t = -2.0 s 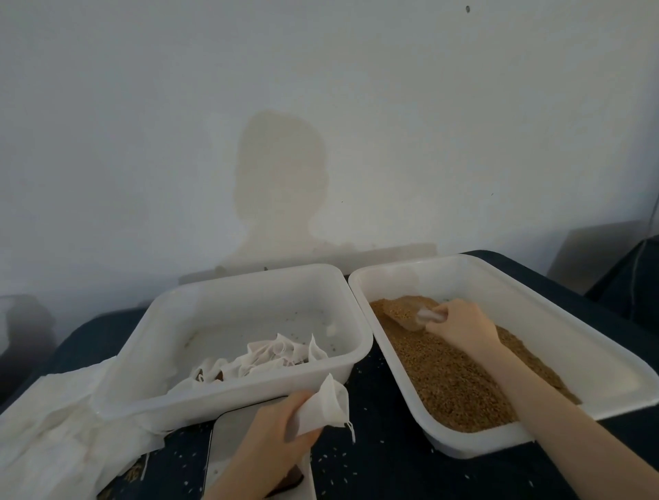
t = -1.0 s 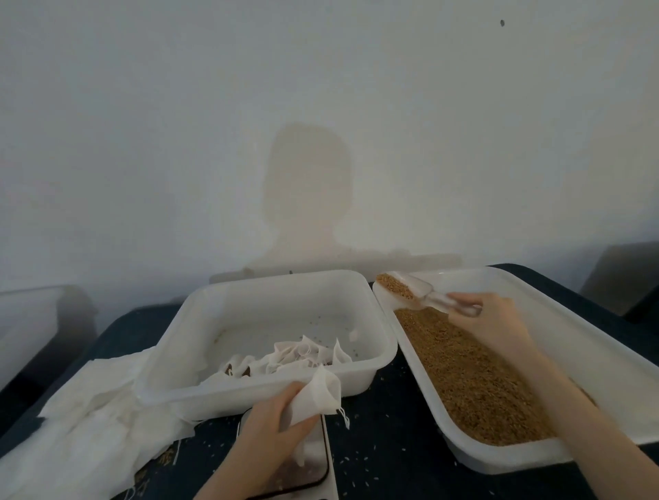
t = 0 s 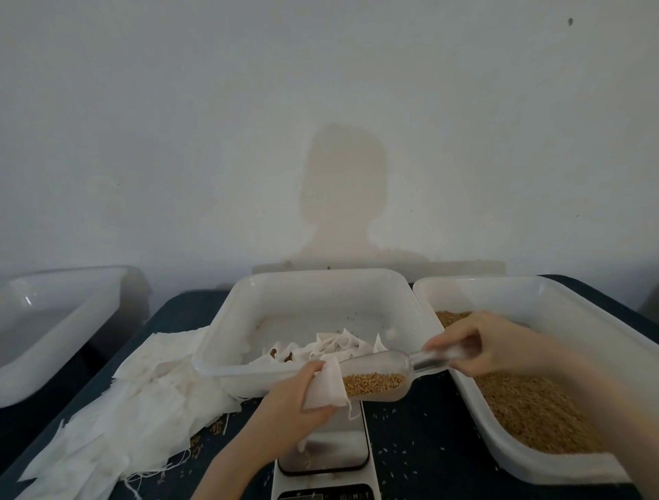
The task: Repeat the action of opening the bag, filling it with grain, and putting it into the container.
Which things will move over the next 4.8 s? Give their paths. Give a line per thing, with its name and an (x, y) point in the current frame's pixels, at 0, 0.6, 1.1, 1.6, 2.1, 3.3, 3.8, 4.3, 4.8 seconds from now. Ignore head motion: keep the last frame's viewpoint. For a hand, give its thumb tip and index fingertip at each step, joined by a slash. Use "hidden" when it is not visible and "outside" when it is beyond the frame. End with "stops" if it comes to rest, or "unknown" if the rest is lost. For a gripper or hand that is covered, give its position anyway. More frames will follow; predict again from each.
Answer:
clear plastic scoop: (396, 371) (389, 366) (376, 348) (408, 353) (486, 332) (496, 374) stops
small white drawstring bag: (323, 390) (332, 392) (339, 386) (341, 375) (349, 398) (314, 414) stops
left hand: (342, 404)/(330, 359) (362, 407)/(338, 361) (366, 396)/(340, 374) (355, 379)/(352, 371) (364, 394)/(366, 394) (272, 412)/(278, 393) (254, 414)/(264, 411) (255, 418)/(266, 414) (258, 420)/(269, 417)
right hand: (445, 362)/(417, 352) (414, 360)/(395, 334) (402, 315)/(376, 296) (446, 355)/(434, 337) (512, 352)/(519, 348) (367, 394)/(365, 400) (373, 401)/(367, 403) stops

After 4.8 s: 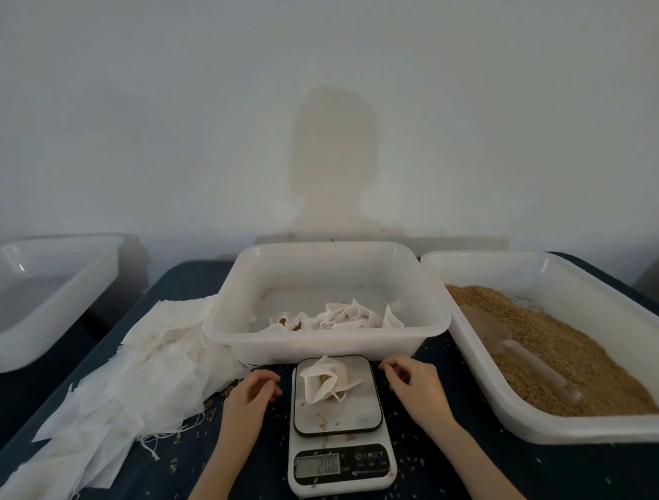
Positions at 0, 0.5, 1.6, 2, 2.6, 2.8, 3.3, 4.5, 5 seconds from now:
small white drawstring bag: (326, 379) (322, 381) (342, 314) (338, 313) (362, 314) stops
small white drawstring bag: hidden hidden hidden hidden (191, 370) (194, 367) (247, 385) (341, 409) (342, 395)
left hand: (271, 384)/(281, 382) (271, 387)/(281, 384) (276, 389)/(287, 384) (274, 384)/(285, 384) (181, 397)/(179, 387) (184, 377)/(190, 368) (230, 356)/(250, 351) (346, 404)/(344, 387) (350, 368)/(350, 369)
right hand: (382, 369)/(377, 372) (314, 392)/(306, 361) (349, 300)/(343, 305) (346, 310)/(333, 306) (291, 363)/(278, 371) (291, 371)/(278, 377) (293, 338)/(277, 323) (332, 376)/(350, 386) (361, 368)/(355, 369)

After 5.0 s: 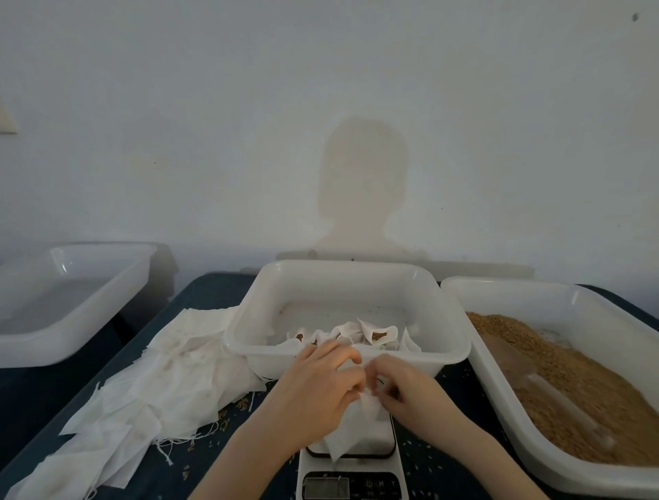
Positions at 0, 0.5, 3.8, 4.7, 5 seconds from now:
clear plastic scoop: (528, 376) (528, 376) (583, 389) (558, 379) (543, 378)
small white drawstring bag: (355, 418) (358, 423) (444, 400) (441, 370) (445, 367)
left hand: (365, 390)/(364, 390) (377, 389)/(378, 388) (469, 426)/(465, 406) (461, 389)/(456, 362) (472, 384)/(460, 348)
right hand: (376, 391)/(370, 391) (367, 406)/(363, 427) (644, 408)/(611, 387) (611, 387)/(577, 364) (590, 381)/(562, 358)

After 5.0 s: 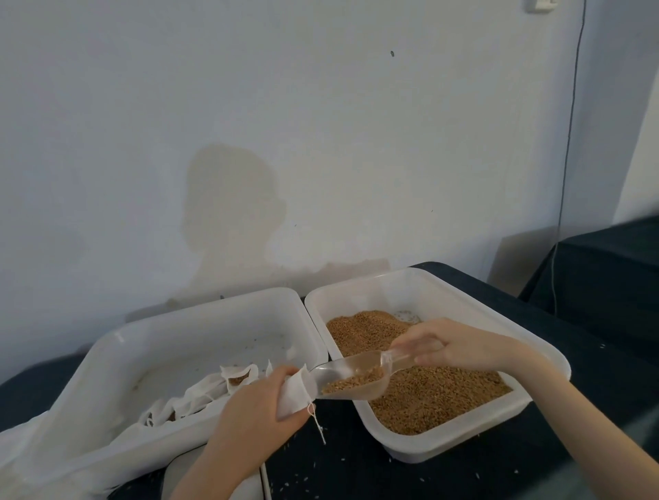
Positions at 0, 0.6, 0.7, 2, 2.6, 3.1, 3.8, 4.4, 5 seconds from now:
clear plastic scoop: (371, 373) (353, 348) (348, 344) (390, 359) (385, 370) (381, 379) stops
small white drawstring bag: (295, 394) (303, 377) (304, 378) (251, 433) (220, 458) (201, 470) (197, 474) (196, 475) (181, 472)
left hand: (319, 403)/(306, 369) (329, 393)/(315, 359) (331, 389)/(315, 359) (255, 410)/(264, 411) (214, 455)/(217, 447) (146, 476)/(158, 474) (130, 484)/(143, 478) (132, 485)/(144, 479) (154, 485)/(160, 482)
right hand: (409, 358)/(385, 347) (397, 321)/(359, 312) (394, 315)/(348, 303) (420, 362)/(416, 367) (298, 366)/(288, 368) (223, 442)/(219, 450) (218, 448)/(210, 449) (215, 446)/(210, 446) (183, 445)/(198, 450)

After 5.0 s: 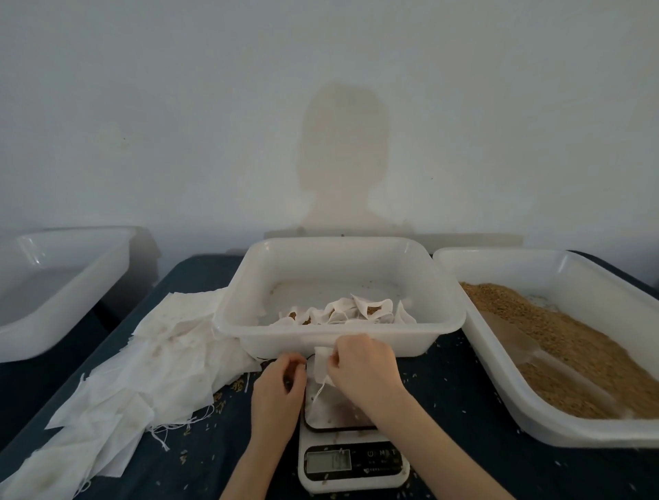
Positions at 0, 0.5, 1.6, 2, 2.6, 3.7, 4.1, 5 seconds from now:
small white drawstring bag: (325, 366) (345, 271) (306, 305) (295, 315) stops
small white drawstring bag: hidden hidden hidden (192, 315) (197, 304) (347, 360) (382, 359) (384, 367)
left hand: (301, 368)/(309, 367) (301, 366)/(310, 369) (220, 364)/(224, 357) (201, 322)/(206, 303) (174, 306)/(177, 327) (355, 328)/(349, 350) (363, 334)/(385, 315) (387, 340)/(394, 338)
right hand: (331, 345)/(339, 354) (341, 231)/(344, 240) (258, 336)/(259, 339) (251, 379)/(245, 386) (282, 396)/(276, 396) (359, 334)/(352, 327) (372, 348)/(386, 357) (399, 353)/(389, 357)

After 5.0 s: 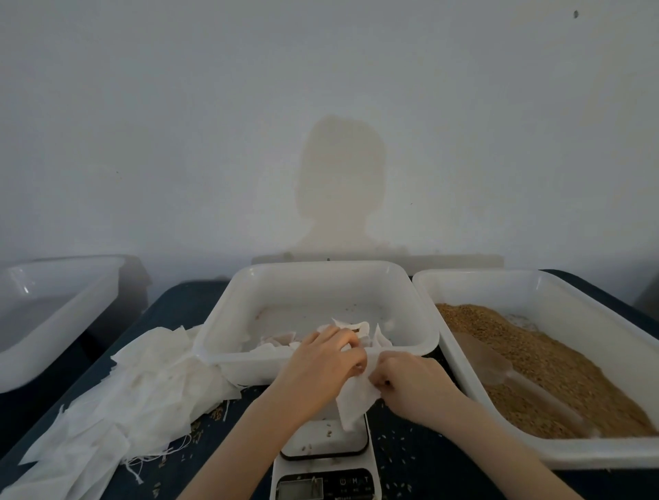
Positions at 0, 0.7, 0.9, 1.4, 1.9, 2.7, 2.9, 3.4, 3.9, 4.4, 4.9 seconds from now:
clear plastic scoop: (507, 373) (507, 373) (507, 373) (504, 372) (540, 356) (528, 351) (528, 348) (528, 353) (533, 360) (525, 342) (444, 351)
small white drawstring bag: (357, 392) (368, 391) (372, 387) (378, 382) (373, 382) (374, 384) (377, 383) (377, 383) (378, 387) (375, 384) (354, 369)
left hand: (360, 364)/(367, 362) (392, 424)/(391, 359) (398, 407)/(393, 380) (396, 398)/(392, 377) (388, 398)/(392, 366) (388, 401)/(392, 372) (391, 398)/(396, 374) (391, 399)/(394, 384) (390, 402)/(392, 389) (390, 400)/(394, 374) (375, 387)/(361, 354)
right hand: (372, 377)/(363, 382) (374, 385)/(391, 402) (379, 383)/(378, 391) (507, 374)/(519, 375) (563, 344)/(549, 343) (551, 362)/(541, 347) (550, 357)/(542, 344) (557, 367)/(541, 351) (573, 360)/(553, 358) (543, 354)/(532, 344) (472, 355)/(455, 340)

